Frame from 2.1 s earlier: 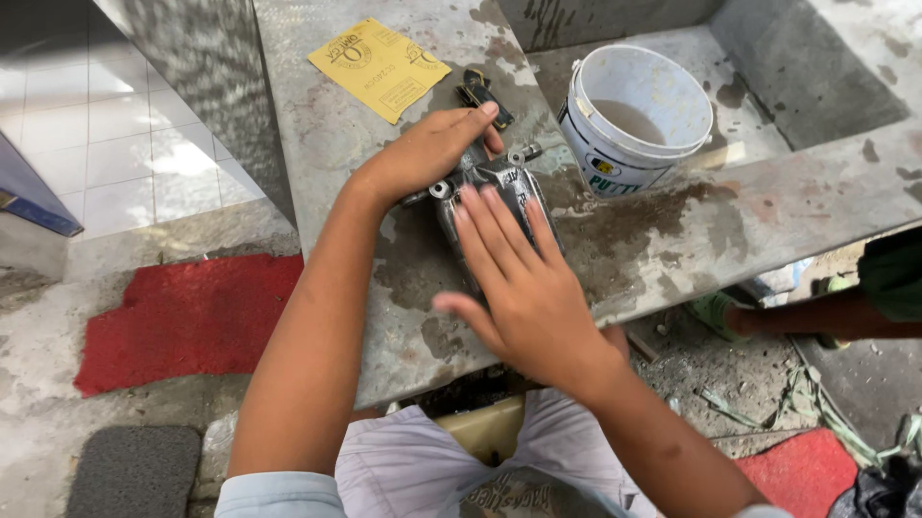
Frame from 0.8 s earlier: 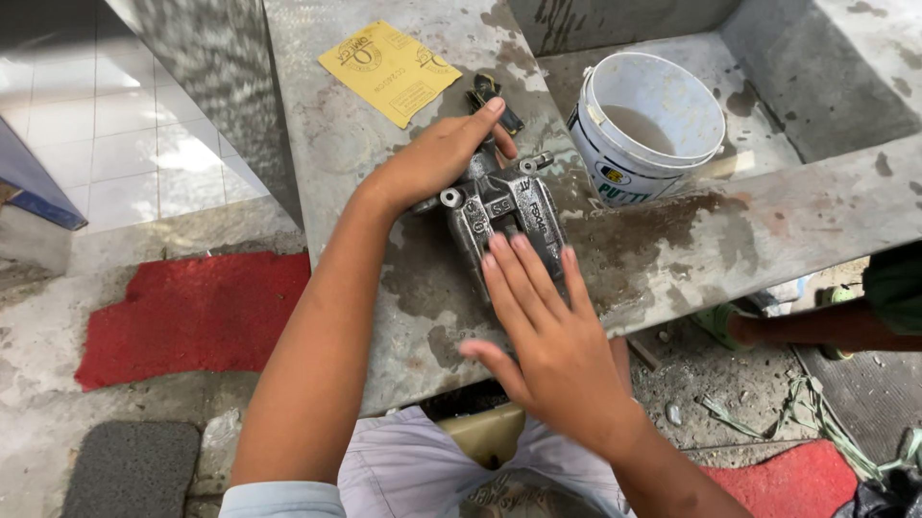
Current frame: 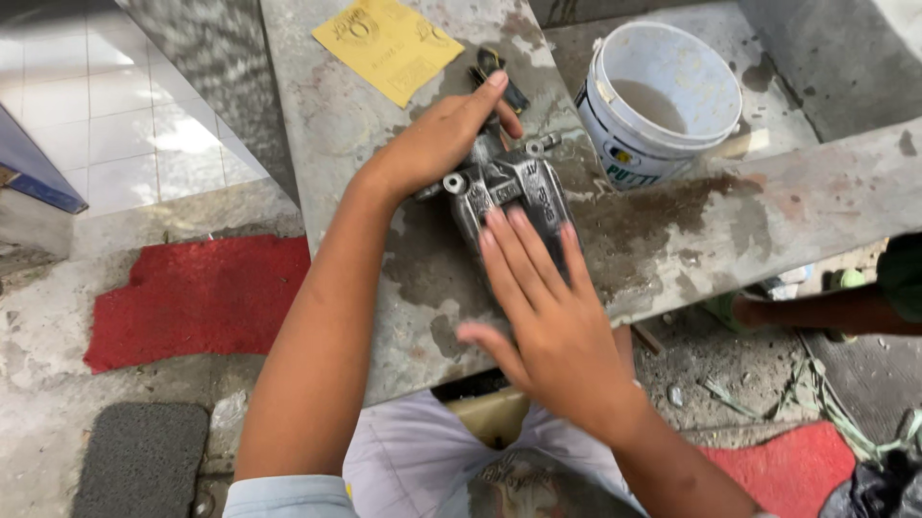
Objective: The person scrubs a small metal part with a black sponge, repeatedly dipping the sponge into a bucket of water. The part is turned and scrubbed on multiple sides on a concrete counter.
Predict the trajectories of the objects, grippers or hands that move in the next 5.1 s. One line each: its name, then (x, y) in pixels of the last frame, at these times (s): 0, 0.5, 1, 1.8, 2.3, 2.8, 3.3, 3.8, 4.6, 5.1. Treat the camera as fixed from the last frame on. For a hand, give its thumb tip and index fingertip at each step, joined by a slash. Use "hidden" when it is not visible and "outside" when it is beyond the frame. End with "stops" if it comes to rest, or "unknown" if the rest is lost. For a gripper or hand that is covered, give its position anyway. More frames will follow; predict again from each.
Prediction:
metal brake caliper: (506, 201) (512, 208) (512, 206) (512, 193) (519, 202) (518, 214) (518, 215) (516, 214) (517, 219) (516, 222)
black sanding sponge: (526, 226) (537, 247) (545, 250) (514, 200) (519, 220) (542, 254) (545, 257) (542, 254) stops
left hand: (497, 77)/(512, 140) (494, 69)/(514, 135) (496, 69)/(513, 135) (498, 67)/(516, 138) (503, 71)/(513, 141) (503, 80)/(508, 145) (502, 82)/(510, 140) (500, 86)/(510, 131) (497, 96)/(506, 139) (494, 94)/(504, 142)
right hand: (458, 329)/(490, 234) (471, 344)/(498, 248) (487, 352)/(508, 263) (463, 319)/(487, 226) (465, 334)/(491, 240) (470, 342)/(499, 256) (486, 342)/(504, 266) (477, 347)/(504, 266) (477, 339)/(499, 254) (482, 343)/(499, 258)

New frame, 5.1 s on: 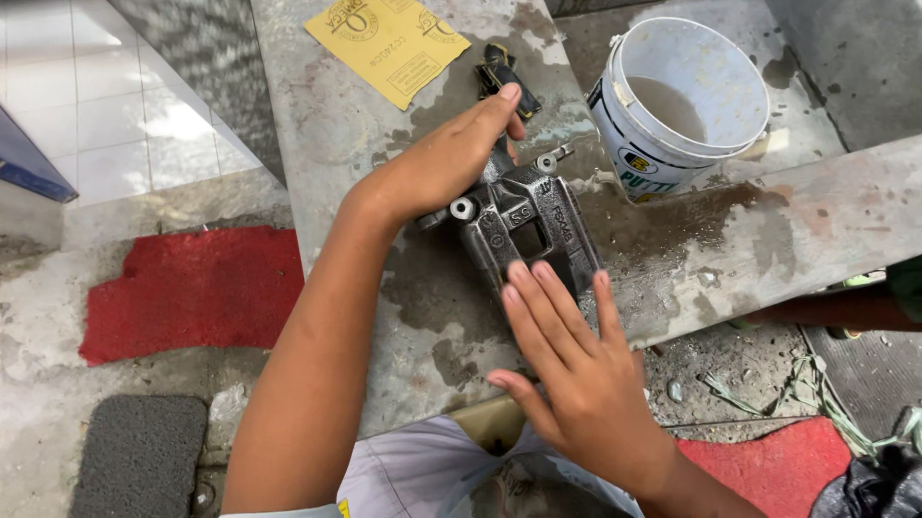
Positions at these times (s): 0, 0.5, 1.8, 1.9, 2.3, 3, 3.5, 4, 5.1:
metal brake caliper: (523, 230) (524, 230) (529, 210) (529, 228) (536, 212) (513, 216) (502, 210) (504, 199) (495, 179)
black sanding sponge: (549, 270) (549, 274) (517, 197) (549, 268) (519, 201) (529, 230) (520, 201) (515, 179) (651, 190)
left hand: (503, 95)/(512, 143) (515, 96)/(524, 143) (521, 87)/(519, 136) (522, 89)/(518, 141) (534, 89)/(531, 122) (512, 87)/(514, 132) (502, 83)/(506, 130) (502, 80)/(506, 126) (449, 48)/(470, 87)
right hand: (487, 366)/(506, 278) (495, 362)/(506, 275) (466, 319)/(484, 228) (497, 364)/(513, 278) (465, 311)/(485, 226) (483, 319)/(496, 245) (476, 288)/(477, 222) (486, 272)/(473, 215) (671, 222)/(651, 190)

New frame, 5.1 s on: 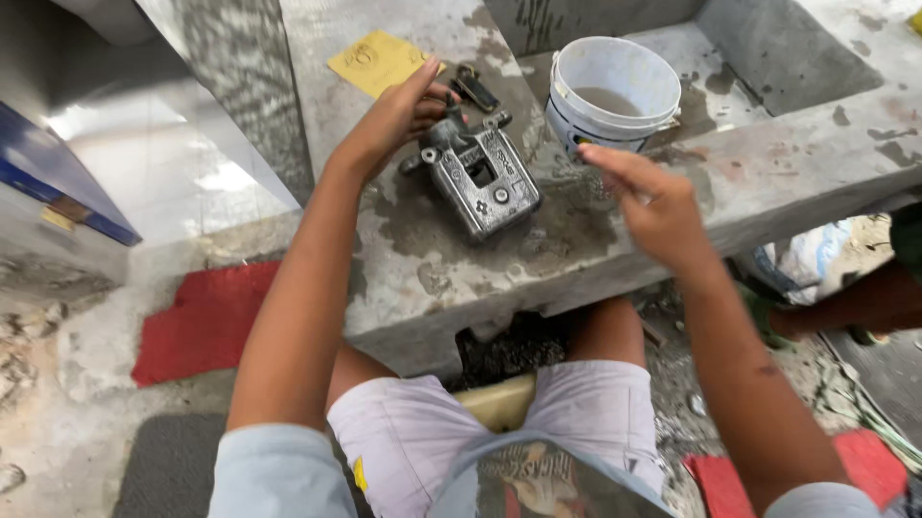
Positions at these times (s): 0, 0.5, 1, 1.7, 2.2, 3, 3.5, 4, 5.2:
metal brake caliper: (478, 173) (474, 176) (467, 196) (441, 200) (432, 212) (426, 215) (434, 217) (437, 211) (451, 174)
black sanding sponge: (588, 152) (570, 73) (520, 41) (515, 69) (510, 79) (501, 82) (503, 69) (502, 73) (518, 65)
left hand: (432, 71)/(454, 104) (465, 116)/(436, 111) (450, 91)/(429, 129) (427, 103)/(421, 112) (455, 102)/(424, 154) (436, 90)/(421, 149) (452, 103)/(436, 151) (461, 110)/(447, 149) (441, 121)/(420, 132)
right hand: (609, 177)/(587, 151) (582, 61)/(571, 43) (528, 28)/(520, 17) (526, 67)/(515, 56) (521, 77)/(510, 68) (513, 79)/(497, 58) (509, 65)/(501, 27) (515, 66)/(504, 36) (531, 64)/(518, 40)

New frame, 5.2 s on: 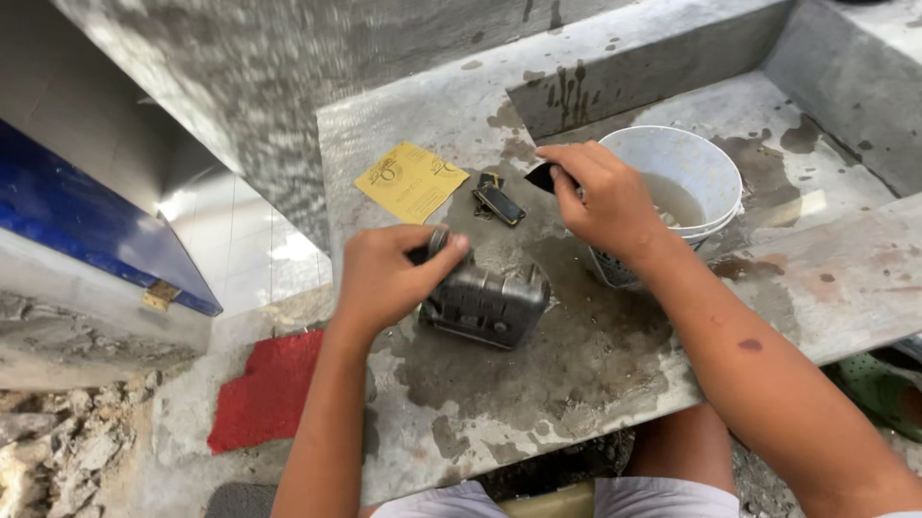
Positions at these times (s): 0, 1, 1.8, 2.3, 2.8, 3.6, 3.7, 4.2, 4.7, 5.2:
metal brake caliper: (475, 299) (468, 306) (466, 313) (533, 293) (562, 290) (524, 264) (510, 255) (497, 251) (518, 248) (514, 258)
black sanding sponge: (545, 177) (536, 189) (536, 186) (577, 136) (660, 201) (635, 130) (629, 128) (487, 196) (515, 211) (542, 245)
left hand: (461, 248)/(442, 255) (489, 271)/(463, 281) (463, 273)/(467, 284) (516, 237)/(497, 265) (559, 236)/(517, 270) (491, 200)/(504, 225) (473, 193)/(488, 218) (465, 183)/(484, 209) (497, 177)/(504, 196) (498, 183)/(507, 209)
right hand: (559, 174)/(542, 153) (549, 183)/(536, 166) (553, 182)/(537, 163) (600, 131)/(589, 112) (649, 208)/(633, 203) (647, 126)/(641, 115) (638, 122)/(633, 112) (520, 218)/(495, 178) (534, 223)/(515, 178) (548, 248)/(535, 194)

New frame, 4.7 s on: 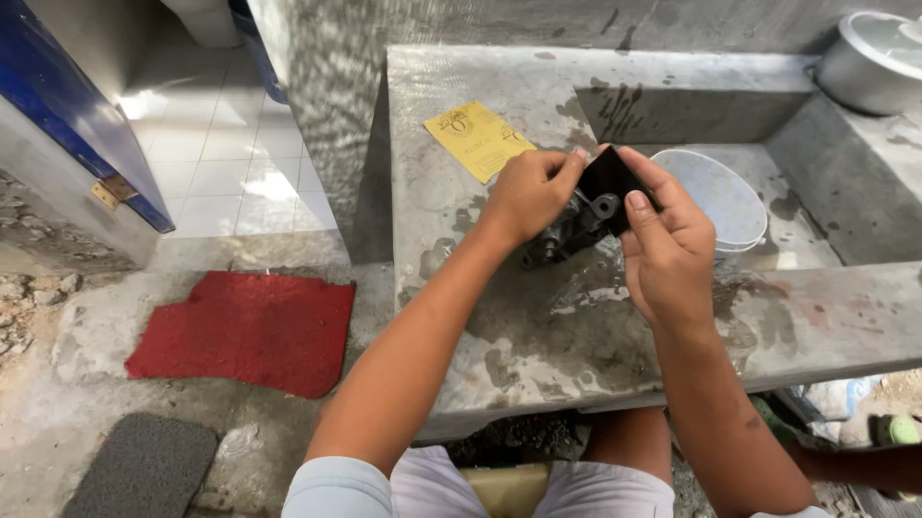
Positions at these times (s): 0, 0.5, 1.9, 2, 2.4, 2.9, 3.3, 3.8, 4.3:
metal brake caliper: (573, 226) (567, 234) (562, 236) (561, 239) (551, 240) (532, 235) (535, 233) (544, 236) (555, 234)
black sanding sponge: (611, 184) (626, 219) (618, 216) (619, 216) (614, 226) (603, 205) (602, 195) (609, 214) hidden
left hand: (582, 155)/(572, 177) (581, 161)/(571, 189) (577, 176)/(558, 199) (578, 175)/(558, 199) (577, 161)/(562, 198) (564, 156)/(548, 196) (549, 143)/(548, 193) stops
right hand: (627, 198)/(620, 155) (635, 222)/(633, 174) (641, 235)/(636, 191) (640, 238)/(636, 193) (615, 235)/(619, 188) (604, 230)/(611, 184) (604, 227)/(611, 180) (608, 229)/(617, 180) (730, 175)/(721, 187)

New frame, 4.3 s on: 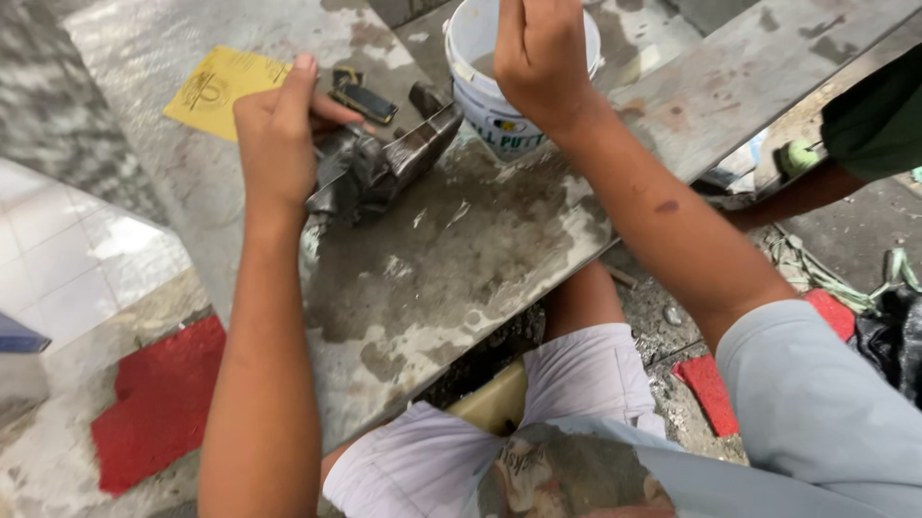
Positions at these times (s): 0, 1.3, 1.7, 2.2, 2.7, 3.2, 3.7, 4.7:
black sanding sponge: hidden (522, 71) (386, 133) (407, 134) (469, 143) hidden hidden hidden
left hand: (302, 59)/(346, 113) (315, 59)/(355, 111) (320, 57)/(355, 106) (325, 51)/(361, 108) (333, 56)/(366, 106) (324, 61)/(362, 113) (302, 66)/(337, 108) (299, 92)/(336, 114)
right hand: outside/(522, 12) (547, 81)/(528, 32) (394, 139)/(359, 78) (421, 144)/(395, 81) (505, 159)/(476, 110) (582, 198)/(574, 180) (532, 184)/(526, 168) (566, 164)/(561, 151)

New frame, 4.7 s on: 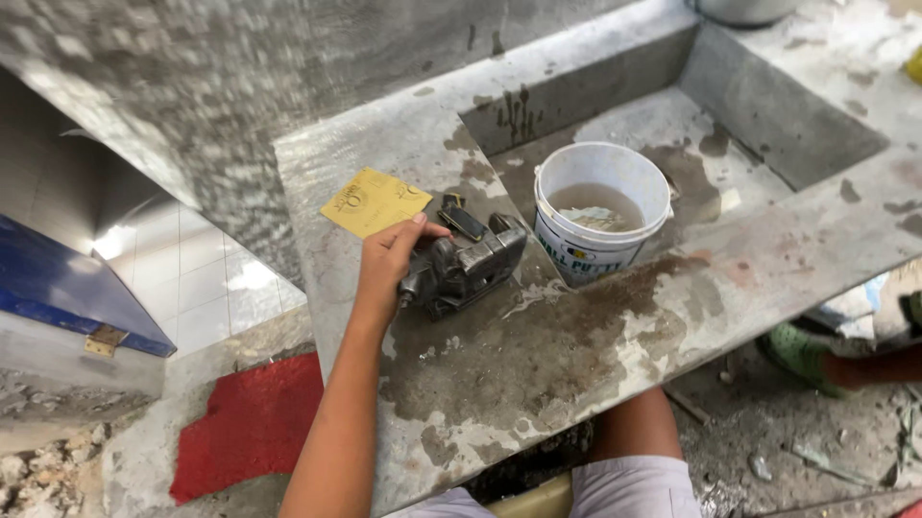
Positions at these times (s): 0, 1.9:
right hand: (640, 289)/(637, 276) (823, 280)/(822, 256)

